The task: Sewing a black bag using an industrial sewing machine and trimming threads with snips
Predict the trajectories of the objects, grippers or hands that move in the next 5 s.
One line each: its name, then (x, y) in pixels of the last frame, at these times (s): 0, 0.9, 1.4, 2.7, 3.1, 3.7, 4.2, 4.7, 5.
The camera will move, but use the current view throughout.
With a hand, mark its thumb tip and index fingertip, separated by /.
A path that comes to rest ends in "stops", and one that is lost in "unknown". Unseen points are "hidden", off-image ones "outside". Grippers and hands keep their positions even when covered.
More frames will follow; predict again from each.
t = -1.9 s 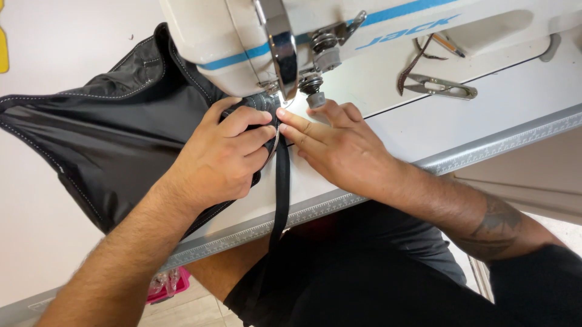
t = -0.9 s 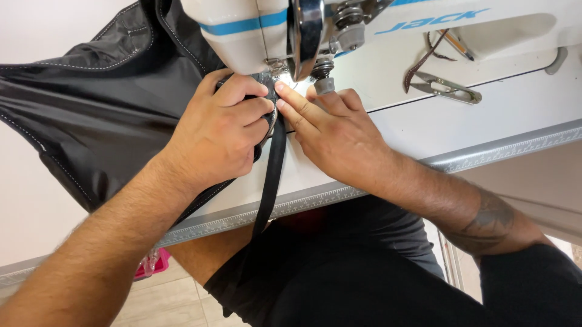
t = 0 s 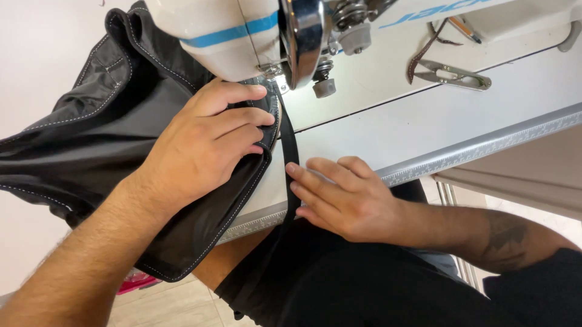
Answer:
black binding tape: (293, 177) (288, 177) (279, 181) (289, 188) (287, 189) (286, 187) (278, 184) (277, 191) (275, 190)
left hand: (269, 140)/(268, 126) (247, 123)/(255, 122) (260, 140)/(259, 121) (265, 137)/(246, 142) (267, 141)/(255, 141) (270, 140)/(253, 141) (267, 144)/(260, 136) (266, 143)/(257, 136) (266, 141)/(254, 135)
right hand: (293, 210)/(295, 186) (289, 219)/(291, 193) (279, 223)/(283, 196) (296, 158)/(291, 150) (298, 153)/(292, 144) (311, 127)/(291, 115) (308, 131)/(286, 123) (307, 132)/(280, 114) (311, 125)/(279, 112)

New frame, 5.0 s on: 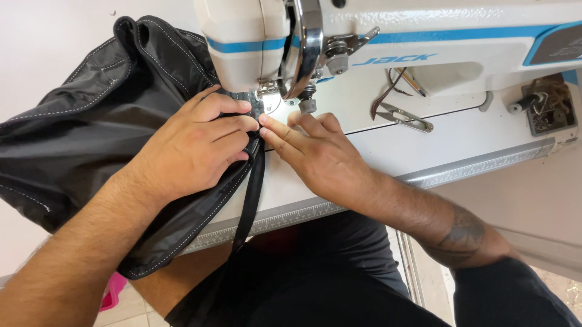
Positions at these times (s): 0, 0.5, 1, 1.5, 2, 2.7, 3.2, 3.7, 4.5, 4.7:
black fabric bag: (127, 141) (128, 147) (110, 152) (84, 152) (113, 137) (120, 153) (121, 150) (119, 146) (124, 148) (123, 151)
left hand: (249, 152)/(239, 145) (252, 144)/(244, 138) (243, 140)/(247, 143) (217, 154)/(214, 158) (219, 142)/(217, 153) (200, 151)/(219, 159) (220, 157)/(229, 165) (226, 156)/(229, 165) (222, 154)/(237, 155) (219, 153)/(237, 154)
right hand: (290, 143)/(263, 129) (284, 139)/(262, 119) (268, 142)/(266, 146) (273, 153)/(261, 152) (264, 182)/(260, 172) (255, 233)/(254, 215) (251, 232)/(250, 214) (287, 149)/(263, 140) (271, 170)/(257, 137) (271, 168)/(255, 135)

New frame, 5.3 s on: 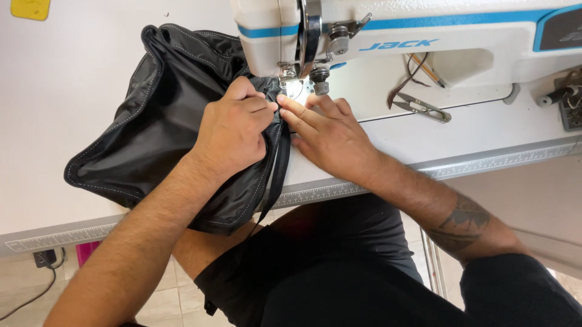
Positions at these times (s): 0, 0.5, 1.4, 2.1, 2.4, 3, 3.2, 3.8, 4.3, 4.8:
black fabric bag: (179, 127) (185, 120) (191, 121) (190, 124) (192, 124) (189, 123) (188, 123) (194, 125) (199, 128) (203, 126)
black binding tape: (280, 168) (290, 167) (282, 182) (282, 179) (280, 179) (278, 179) (278, 176) (288, 168) (300, 162) (297, 168)
left hand: (256, 116)/(265, 124) (273, 129)/(274, 138) (251, 114)/(251, 133) (254, 127)/(271, 131) (264, 127)/(266, 136) (250, 128)/(267, 126) (246, 128)/(268, 122) (256, 115)/(264, 120) (249, 120)/(265, 129) (243, 115)/(265, 126)
right hand: (294, 139)/(280, 110) (288, 193)/(287, 175) (282, 221)/(277, 208) (303, 154)/(292, 129) (302, 151)/(292, 128) (301, 145)/(289, 129) (300, 150)/(290, 125) (299, 135)/(291, 114) (308, 199)/(303, 185) (299, 217)/(296, 209)

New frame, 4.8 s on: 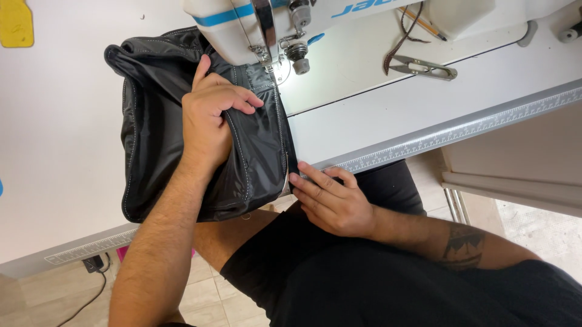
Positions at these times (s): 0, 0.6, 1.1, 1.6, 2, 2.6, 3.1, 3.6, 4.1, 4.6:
black fabric bag: (186, 125) (186, 124) (184, 125) (187, 126) (188, 125) (190, 124) (188, 122) (185, 119) (181, 115) (180, 117)
left hand: (227, 107)/(250, 115) (242, 106)/(271, 101) (243, 108)/(251, 120) (252, 110)/(254, 114) (257, 94)/(259, 101) (257, 97)/(255, 106) (255, 97)/(257, 101) (250, 89)/(253, 101) (244, 129)/(272, 123) (240, 128)/(254, 142)
right hand: (300, 202)/(296, 193) (303, 211)/(295, 202) (299, 130)/(282, 111) (294, 132)/(279, 111) (293, 134)/(281, 102) (290, 127)/(277, 101) (288, 139)/(279, 101) (286, 132)/(276, 97) (293, 123)/(275, 93) (309, 180)/(303, 164)

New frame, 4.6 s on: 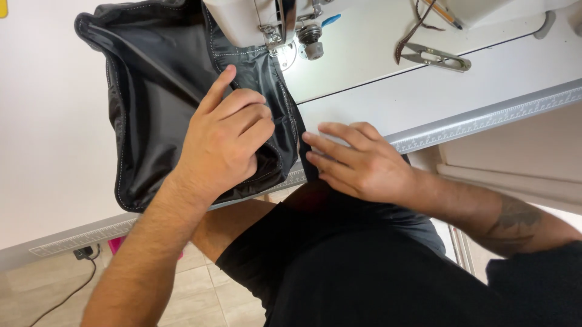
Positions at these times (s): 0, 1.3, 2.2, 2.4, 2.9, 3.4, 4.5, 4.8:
black fabric bag: (182, 102) (189, 106) (177, 73) stops
left hand: (247, 116)/(261, 132) (270, 122)/(273, 130) (255, 83)/(259, 99) (254, 85)/(256, 102) (245, 90)/(255, 103) (246, 95)/(258, 108) (250, 95)/(271, 92) (252, 91)/(276, 83)
right hand: (318, 173)/(311, 156) (309, 130)/(293, 106) (306, 126)/(291, 90) (309, 165)/(304, 154) (307, 182)/(304, 167) (308, 181)/(307, 167) (309, 127)/(294, 113) (309, 133)/(291, 107)

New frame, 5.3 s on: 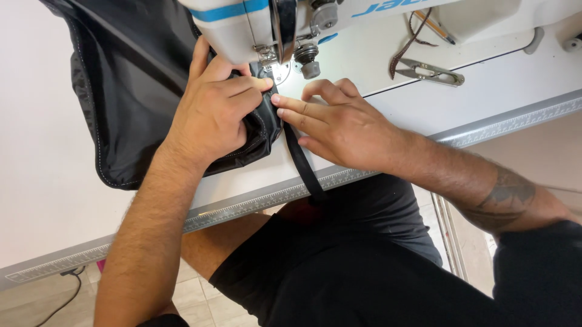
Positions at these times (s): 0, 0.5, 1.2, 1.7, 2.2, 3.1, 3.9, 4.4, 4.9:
black fabric bag: (155, 82) (151, 73) (155, 77) (158, 76) (155, 78) (158, 81) (153, 81) (148, 78) (141, 79)
black binding tape: (300, 161) (308, 153) (295, 126) (291, 134) (291, 140) (292, 159) (289, 162) (291, 160) (294, 159)
left hand: (236, 101)/(256, 98) (236, 71)/(243, 81) (254, 115)/(252, 109) (254, 116)/(256, 106) (258, 124)/(269, 107) (256, 115)/(258, 108) (269, 128)/(260, 105) (274, 122)/(256, 107) (267, 108)/(250, 101)
right hand: (300, 137)/(279, 104) (297, 127)/(278, 93) (303, 165)/(298, 146) (290, 181)/(291, 156) (293, 187)/(291, 168) (300, 119)/(284, 104) (303, 120)/(283, 107) (296, 113)/(281, 101) (298, 115)/(291, 99)

